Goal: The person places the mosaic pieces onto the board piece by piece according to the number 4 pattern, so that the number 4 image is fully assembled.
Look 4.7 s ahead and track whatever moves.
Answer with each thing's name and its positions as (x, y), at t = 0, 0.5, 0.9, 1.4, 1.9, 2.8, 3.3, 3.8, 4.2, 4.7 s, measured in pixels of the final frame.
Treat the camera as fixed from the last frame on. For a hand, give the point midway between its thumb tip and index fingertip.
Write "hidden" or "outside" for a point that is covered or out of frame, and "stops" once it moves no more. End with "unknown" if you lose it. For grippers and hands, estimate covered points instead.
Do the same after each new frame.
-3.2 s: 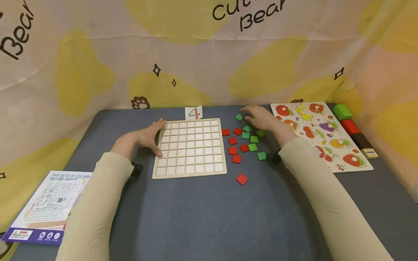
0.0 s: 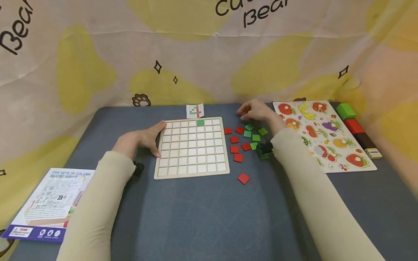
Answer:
green square tile: (249, 127) (248, 127) (249, 120) (211, 122) (191, 128) stops
light green square tile: (263, 131) (263, 131) (263, 131) (263, 131) (263, 131) (263, 131) (263, 132) (260, 127) (223, 118) (185, 132)
right hand: (237, 115) (247, 126) (247, 119) (207, 121) (188, 126) (235, 116) (261, 131) (258, 125) (219, 118) (182, 130)

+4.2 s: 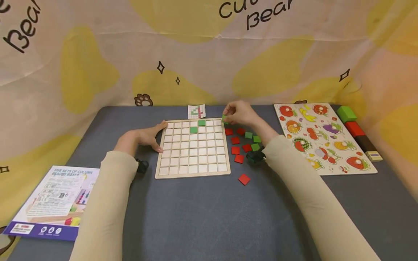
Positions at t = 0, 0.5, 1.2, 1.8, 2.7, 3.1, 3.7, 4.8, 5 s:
light green square tile: (225, 119) (187, 133) (185, 137) stops
light green square tile: (257, 138) (257, 138) (257, 138) (257, 138) (259, 140) (240, 123) (180, 140) (176, 145) (176, 145)
right hand: (221, 119) (184, 130) (185, 134) (243, 129) (257, 139) (236, 122) (176, 136) (229, 125) (245, 129)

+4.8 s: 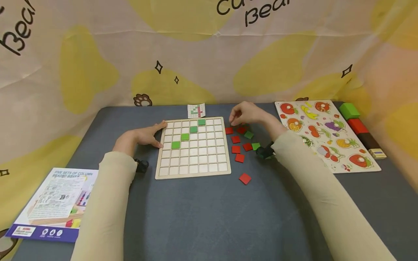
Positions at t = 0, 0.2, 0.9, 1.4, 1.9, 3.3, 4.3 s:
green square tile: (249, 135) (249, 135) (251, 132) (222, 124) (178, 146) (175, 153) (175, 153)
light green square tile: (256, 146) (256, 146) (256, 146) (256, 146) (256, 146) (256, 146) (242, 134)
right hand: (229, 125) (245, 128) (249, 131) (218, 124) (175, 144) (243, 136) (238, 133)

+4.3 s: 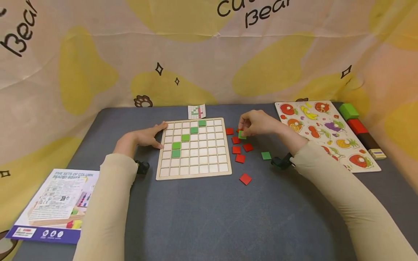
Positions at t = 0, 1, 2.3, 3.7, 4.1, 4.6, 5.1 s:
light green square tile: (242, 135) (184, 153) stops
green square tile: (266, 155) (266, 155) (266, 156) (206, 143) (193, 150) stops
right hand: (239, 134) (180, 152) (255, 149) (203, 141) (190, 147) (193, 149) (227, 128)

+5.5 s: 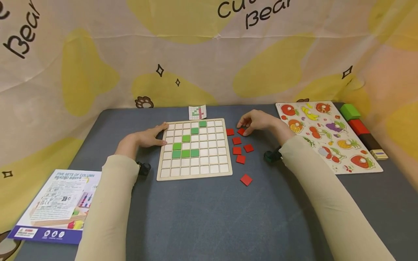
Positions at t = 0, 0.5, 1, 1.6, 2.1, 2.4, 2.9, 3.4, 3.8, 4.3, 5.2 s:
red square tile: (242, 131) (239, 126) (211, 125) (202, 130) stops
red square tile: (230, 132) (230, 132) (230, 132) (230, 132) (230, 132) (230, 132) (230, 132) (225, 120) (207, 129) (203, 137) (203, 137)
right hand: (238, 131) (237, 127) (208, 125) (200, 128) (215, 125) (228, 126) (228, 132) (222, 120) (204, 128) (201, 135) (224, 130)

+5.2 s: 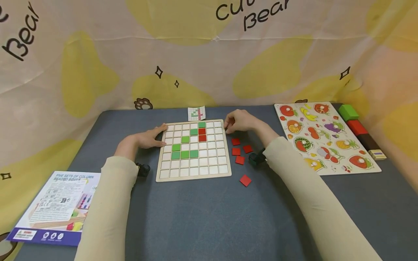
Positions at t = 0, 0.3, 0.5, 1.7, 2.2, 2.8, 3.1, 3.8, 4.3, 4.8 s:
red square tile: (236, 142) (235, 142) (234, 141) (203, 144) stops
red square tile: (236, 152) (236, 152) (236, 152) (236, 152) (236, 152) (236, 152) (235, 152) (224, 138) (204, 149) (203, 153)
right hand: (223, 131) (230, 139) (231, 142) (200, 141) (205, 144) (233, 145) (234, 151) (222, 137) (202, 146) (201, 152)

